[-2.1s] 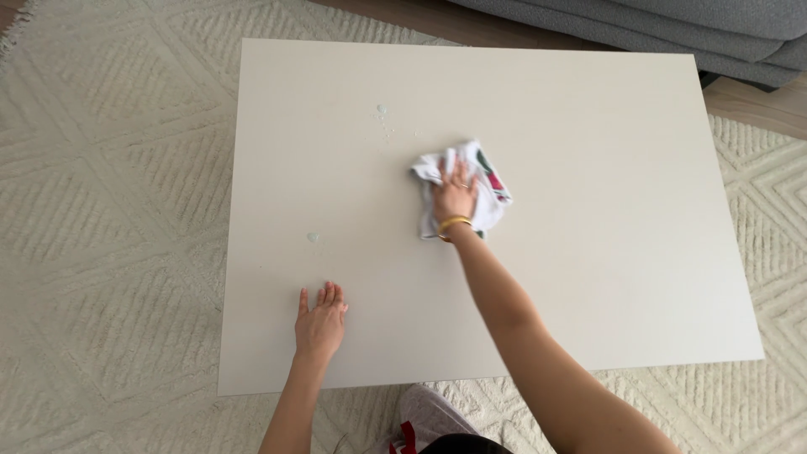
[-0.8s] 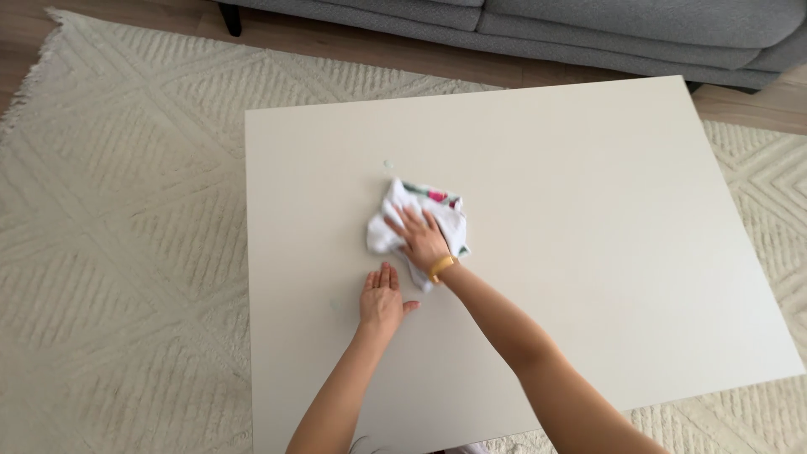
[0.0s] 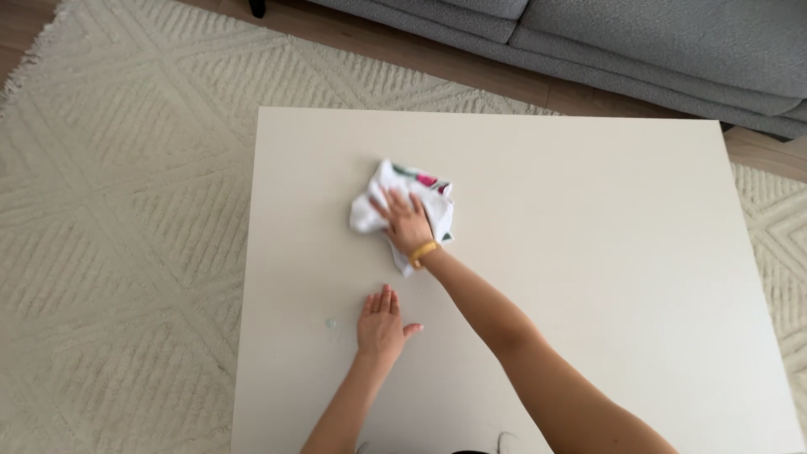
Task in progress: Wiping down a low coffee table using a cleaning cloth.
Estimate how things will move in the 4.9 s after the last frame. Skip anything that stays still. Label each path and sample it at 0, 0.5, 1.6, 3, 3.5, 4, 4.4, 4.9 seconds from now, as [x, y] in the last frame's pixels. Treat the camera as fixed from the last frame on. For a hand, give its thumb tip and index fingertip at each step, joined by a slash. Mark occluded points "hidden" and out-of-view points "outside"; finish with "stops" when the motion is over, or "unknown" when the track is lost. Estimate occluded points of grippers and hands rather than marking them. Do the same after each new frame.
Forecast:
white cleaning cloth with floral print: [403, 212] [470, 185] [400, 155] [393, 165] [418, 207] [341, 235] [352, 182] [386, 205]
left hand: [420, 325]/[393, 296] [375, 301]/[355, 276] [375, 296]/[355, 273] [282, 282]/[266, 270] stops
right hand: [380, 231]/[370, 199] [444, 181]/[449, 157] [370, 165]/[366, 133] [360, 168]/[363, 139] [406, 216]/[393, 188] [328, 260]/[303, 236] [322, 193]/[316, 165] [368, 211]/[360, 183]

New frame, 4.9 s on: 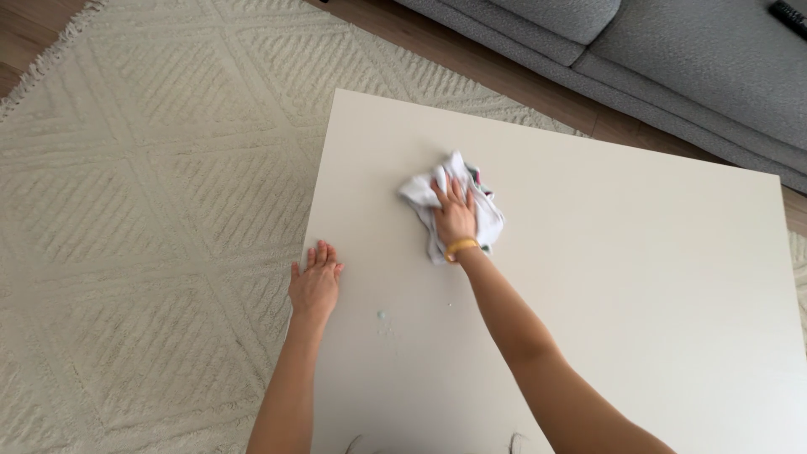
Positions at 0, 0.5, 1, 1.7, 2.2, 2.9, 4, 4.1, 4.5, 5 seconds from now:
white cleaning cloth with floral print: [453, 207] [452, 264] [478, 162] [457, 204] [395, 124] [452, 274] [564, 327] [541, 280] [419, 305] [489, 297]
left hand: [340, 266]/[329, 250] [343, 268]/[332, 253] [345, 275]/[332, 250] [342, 281]/[332, 258] [337, 283]/[328, 253] [323, 285]/[315, 266] [314, 325]/[295, 317] [313, 321]/[298, 314] [313, 319]/[297, 307] [297, 331]/[297, 309]
right hand: [435, 210]/[431, 182] [433, 290]/[417, 262] [449, 149]/[459, 130] [443, 207]/[441, 180] [361, 122]/[365, 98] [439, 292]/[423, 264] [540, 310]/[553, 291] [516, 269]/[528, 253] [402, 331]/[383, 301] [460, 291]/[468, 266]

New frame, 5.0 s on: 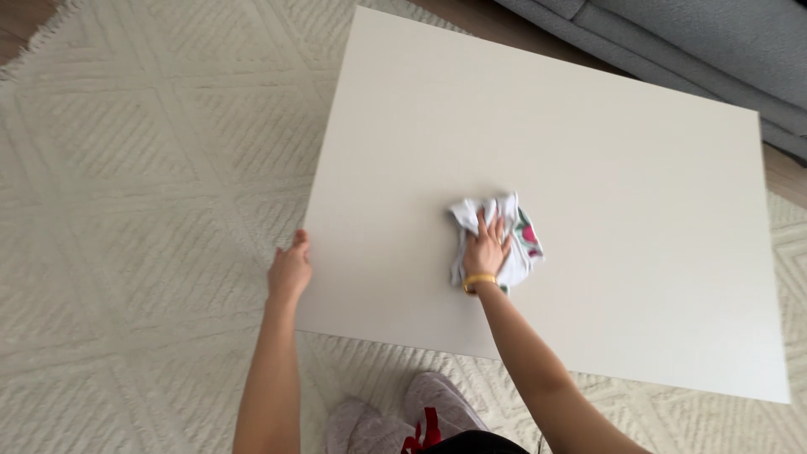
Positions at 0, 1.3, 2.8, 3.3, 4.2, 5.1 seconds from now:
white cleaning cloth with floral print: [496, 241] [358, 180] [542, 325] [470, 219] [499, 270] [450, 324]
left hand: [301, 259]/[303, 239] [292, 280]/[289, 262] [411, 271]/[410, 254] [409, 276]/[405, 260] [360, 273]/[368, 262] [384, 286]/[388, 269]
right hand: [467, 233]/[478, 209] [334, 191]/[326, 160] [527, 325]/[533, 303] [451, 224]/[450, 196] [466, 268]/[478, 238] [427, 359]/[413, 339]

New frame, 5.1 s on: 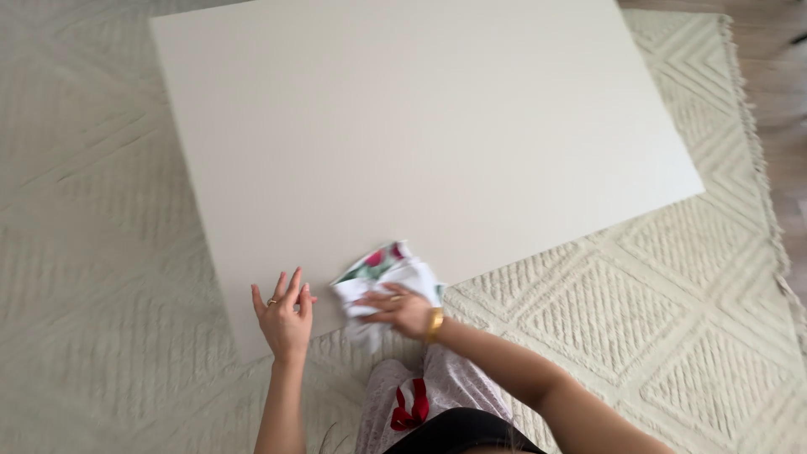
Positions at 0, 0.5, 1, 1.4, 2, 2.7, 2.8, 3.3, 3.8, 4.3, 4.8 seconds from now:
white cleaning cloth with floral print: [387, 288] [634, 212] [612, 158] [591, 209] [650, 170] [650, 149] [625, 105] [619, 145] [516, 35] [590, 50] [541, 97]
left hand: [308, 287]/[303, 270] [419, 235]/[425, 214] [481, 213]/[471, 191] [486, 191]/[475, 165] [489, 204]/[476, 169] [483, 169]/[454, 140] [483, 169]/[456, 137] [477, 173]/[456, 140] [473, 179]/[454, 142] [478, 181]/[457, 147] [475, 175]/[456, 148]
right hand: [379, 329]/[360, 318] [629, 217]/[631, 196] [600, 159]/[607, 136] [579, 209]/[580, 187] [636, 140]/[650, 134] [630, 131]/[645, 117] [611, 85]/[617, 70] [607, 143]/[617, 122] [498, 30]/[501, 13] [573, 45]/[570, 26] [524, 111]/[509, 88]

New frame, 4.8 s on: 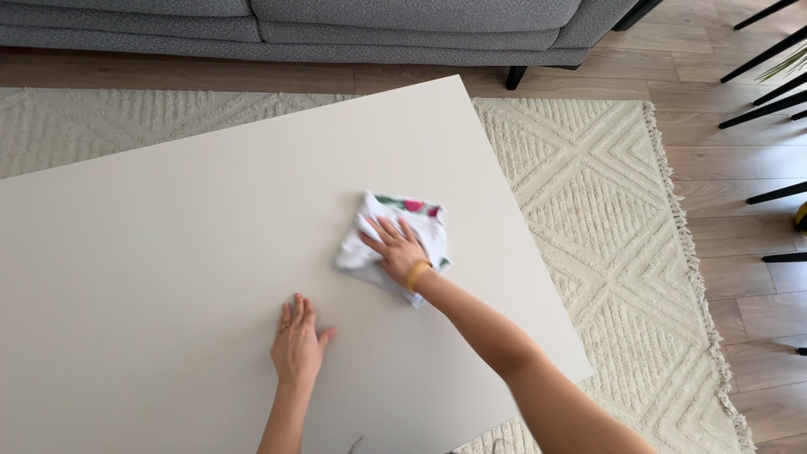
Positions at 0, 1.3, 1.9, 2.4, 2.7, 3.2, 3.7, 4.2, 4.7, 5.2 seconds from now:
white cleaning cloth with floral print: [396, 241] [415, 186] [479, 215] [381, 217] [470, 170] [329, 157] [381, 239] [289, 239] [402, 214] [294, 311]
left hand: [329, 332]/[305, 304] [335, 330]/[301, 294] [329, 335]/[295, 300] [326, 343]/[292, 308] [327, 344]/[291, 309] [325, 348]/[289, 311] [322, 349]/[284, 310] [313, 339]/[283, 304] [255, 353]/[209, 333] [201, 365]/[171, 339]
right hand: [378, 258]/[359, 234] [388, 185]/[391, 159] [450, 217]/[458, 188] [362, 239]/[346, 207] [448, 162]/[463, 138] [301, 170]/[295, 140] [359, 250]/[350, 216] [273, 265]/[245, 236] [374, 217]/[376, 185] [283, 344]/[250, 319]

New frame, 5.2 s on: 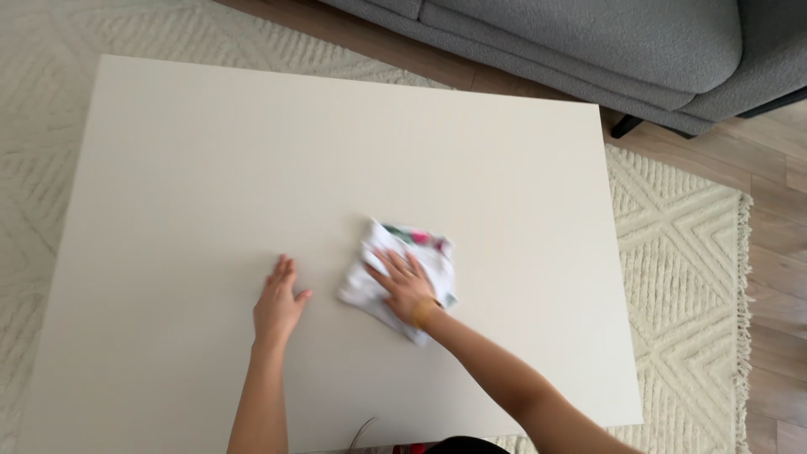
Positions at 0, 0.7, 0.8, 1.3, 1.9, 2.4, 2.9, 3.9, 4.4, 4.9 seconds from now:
white cleaning cloth with floral print: [401, 275] [305, 226] [319, 253] [417, 174] [328, 234] [243, 156] [273, 153] [250, 145] [254, 141] [250, 134]
left hand: [309, 295]/[290, 265] [268, 305]/[226, 280] [270, 310]/[229, 281] [266, 320]/[236, 280] [180, 305]/[147, 279] [196, 313]/[142, 287] [201, 311]/[146, 286] stops
right hand: [381, 301]/[364, 269] [284, 243]/[269, 209] [303, 280]/[277, 248] [391, 164]/[403, 143] [316, 249]/[293, 224] [208, 164]/[208, 131] [238, 154]/[244, 125] [223, 147]/[215, 118] [222, 146]/[225, 115] [224, 140]/[221, 121]

